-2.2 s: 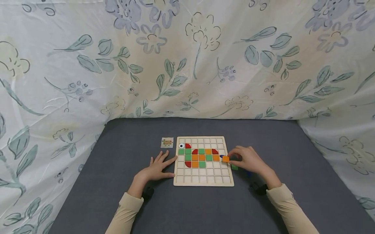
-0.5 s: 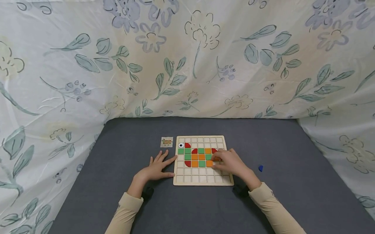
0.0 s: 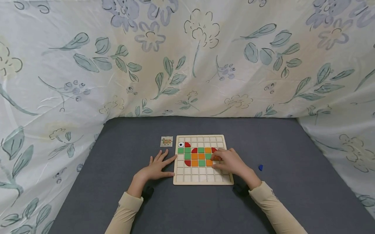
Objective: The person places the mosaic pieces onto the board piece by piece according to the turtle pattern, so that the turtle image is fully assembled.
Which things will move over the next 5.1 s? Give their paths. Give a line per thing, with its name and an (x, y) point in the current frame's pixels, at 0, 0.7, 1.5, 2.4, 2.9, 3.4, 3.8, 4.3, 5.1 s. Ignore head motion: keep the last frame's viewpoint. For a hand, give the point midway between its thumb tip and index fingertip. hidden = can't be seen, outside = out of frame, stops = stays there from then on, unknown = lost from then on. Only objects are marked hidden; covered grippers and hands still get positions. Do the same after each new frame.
green square tile: (234, 166) (234, 166) (234, 166) (228, 162) (220, 162) (216, 163) stops
right hand: (213, 164) (229, 163) (238, 167) (232, 164) (224, 164) (220, 165) (220, 165) (220, 165) (236, 167)

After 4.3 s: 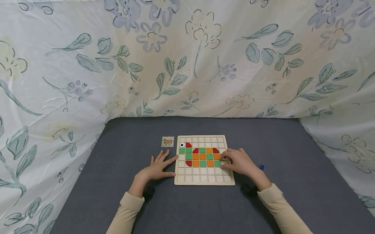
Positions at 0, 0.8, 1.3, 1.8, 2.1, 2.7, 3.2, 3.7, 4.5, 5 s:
blue semicircle tile: hidden hidden hidden (252, 171) (252, 171) (241, 167) (228, 163) (214, 161) (199, 167) (195, 170)
right hand: (222, 165) (237, 167) (245, 171) (253, 173) (255, 174) (243, 170) (229, 166) (216, 164) (200, 170) (197, 173)

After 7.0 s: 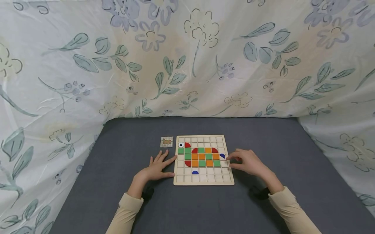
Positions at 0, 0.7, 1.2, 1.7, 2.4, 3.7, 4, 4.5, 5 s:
blue semicircle tile: (261, 167) (261, 167) (261, 167) (261, 168) (256, 166) (222, 165) (215, 168) (210, 171) (210, 172)
right hand: (229, 164) (251, 165) (263, 166) (262, 168) (259, 167) (222, 168) (216, 170) (210, 173) (213, 175)

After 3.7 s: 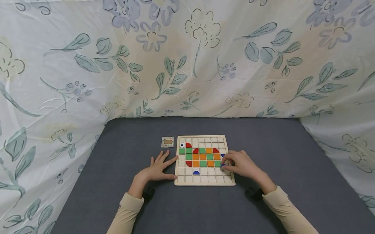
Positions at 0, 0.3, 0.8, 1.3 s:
blue semicircle tile: (223, 166) (216, 168) (211, 172) (211, 173)
right hand: (223, 168) (217, 170) (211, 174) (214, 175)

